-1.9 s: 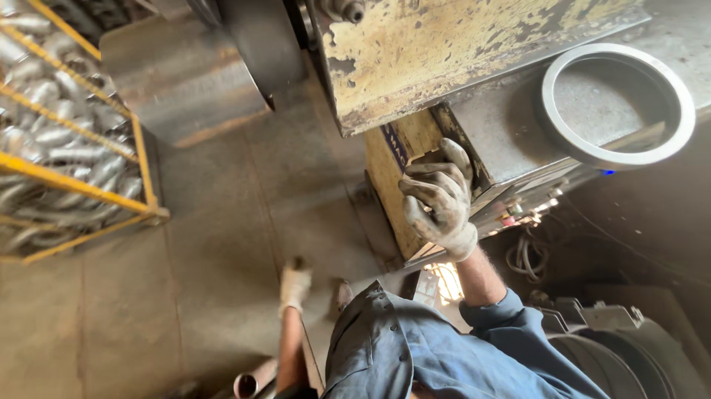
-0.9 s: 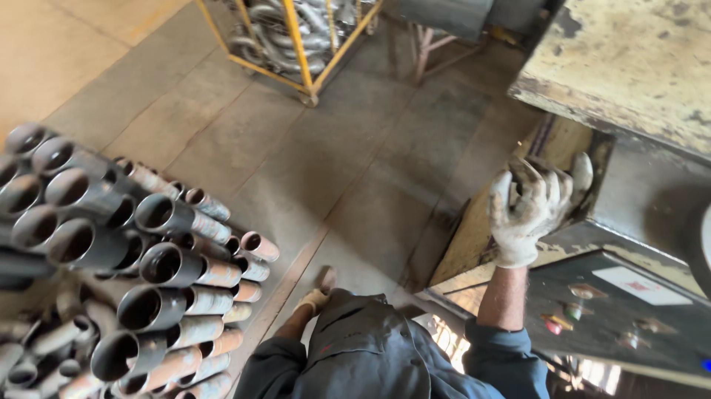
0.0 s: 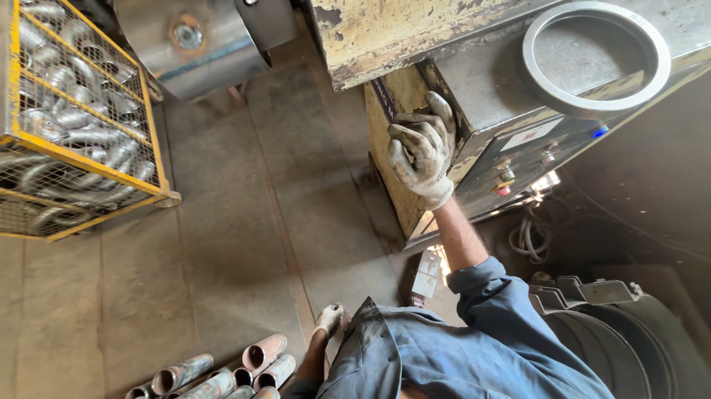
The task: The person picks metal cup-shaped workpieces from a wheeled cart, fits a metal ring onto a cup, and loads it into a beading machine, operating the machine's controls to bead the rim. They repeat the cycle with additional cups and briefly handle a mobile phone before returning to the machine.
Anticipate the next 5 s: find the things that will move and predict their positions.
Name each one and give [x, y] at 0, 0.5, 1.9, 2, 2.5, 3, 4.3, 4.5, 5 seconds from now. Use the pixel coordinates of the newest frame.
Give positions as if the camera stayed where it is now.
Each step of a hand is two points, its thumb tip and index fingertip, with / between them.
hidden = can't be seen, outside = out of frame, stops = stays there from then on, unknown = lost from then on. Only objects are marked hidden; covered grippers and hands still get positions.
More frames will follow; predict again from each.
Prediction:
left hand: [347, 295]/[349, 305] [342, 323]/[342, 328] [344, 317]/[346, 316] [345, 317]/[346, 316] [345, 317]/[340, 317] [332, 305]/[323, 306] [367, 320]/[364, 324] [373, 327]/[368, 333] [382, 336]/[377, 342]
right hand: [394, 139]/[392, 130] [398, 134]/[398, 125] [398, 133]/[398, 127] [398, 133]/[399, 128] [399, 131]/[399, 125] [401, 132]/[399, 127] [383, 152]/[387, 130] [382, 151]/[386, 129] [376, 141]/[379, 118]

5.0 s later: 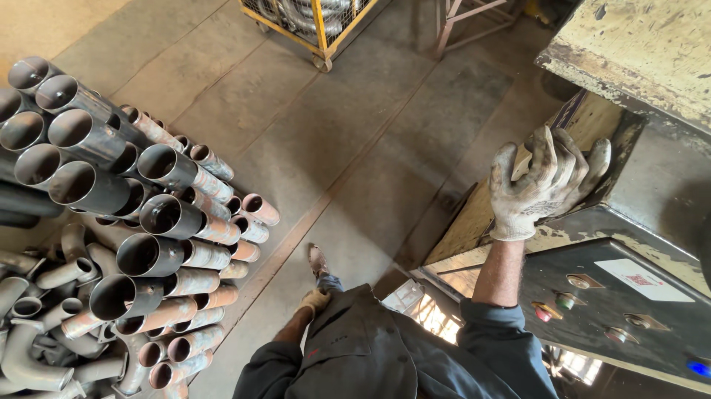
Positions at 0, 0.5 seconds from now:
left hand: [339, 286]/[331, 286] [346, 260]/[334, 251]
right hand: [514, 147]/[541, 131] [497, 153]/[537, 136]

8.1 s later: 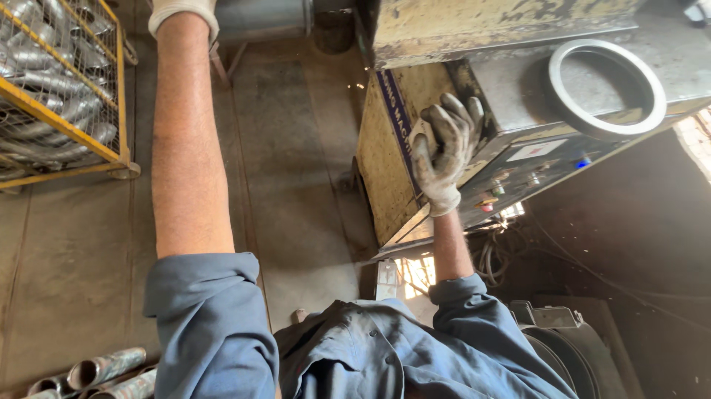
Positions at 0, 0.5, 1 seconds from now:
right hand: [419, 135]/[433, 109] [415, 129]/[435, 104] [399, 136]/[422, 109]

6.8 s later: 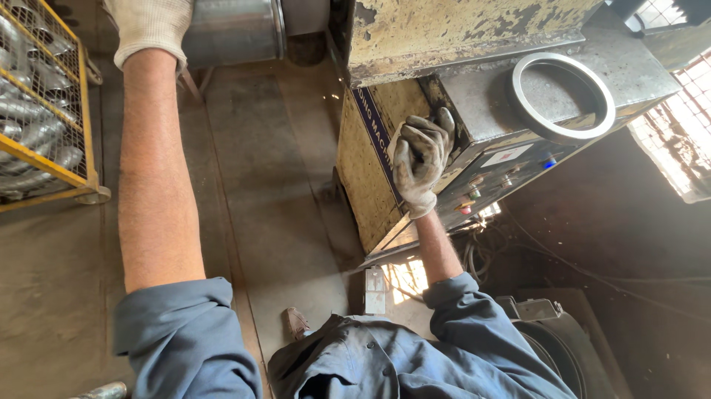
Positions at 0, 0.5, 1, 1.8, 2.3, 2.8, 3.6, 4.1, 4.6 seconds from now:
steel cylindrical cup with welded fitting: hidden hidden [213, 7] [243, 230] [263, 203] [201, 88] outside [219, 12] [219, 12]
right hand: [402, 141]/[405, 131] [384, 119]/[403, 106] [379, 123]/[402, 106] [309, 211]/[304, 193] [313, 222]/[315, 235] [375, 128]/[411, 97] [385, 127]/[406, 112] [415, 138]/[402, 140] [407, 141]/[402, 133]

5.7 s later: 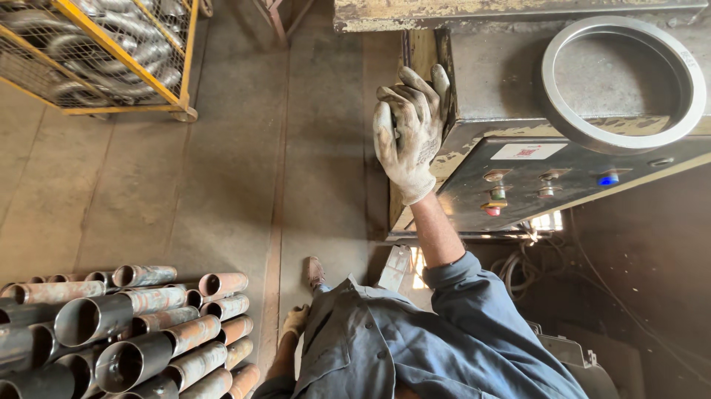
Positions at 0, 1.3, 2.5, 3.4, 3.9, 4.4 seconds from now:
left hand: [313, 292]/[309, 296] [291, 250]/[287, 258] [296, 260]/[292, 263] [292, 259]/[290, 263] [295, 247]/[293, 255] [251, 112]/[243, 104]
right hand: [382, 106]/[382, 93] [391, 103]/[388, 93] [421, 93]/[421, 85] [409, 91]/[408, 79] [397, 98]/[392, 88] [391, 97]/[391, 84]

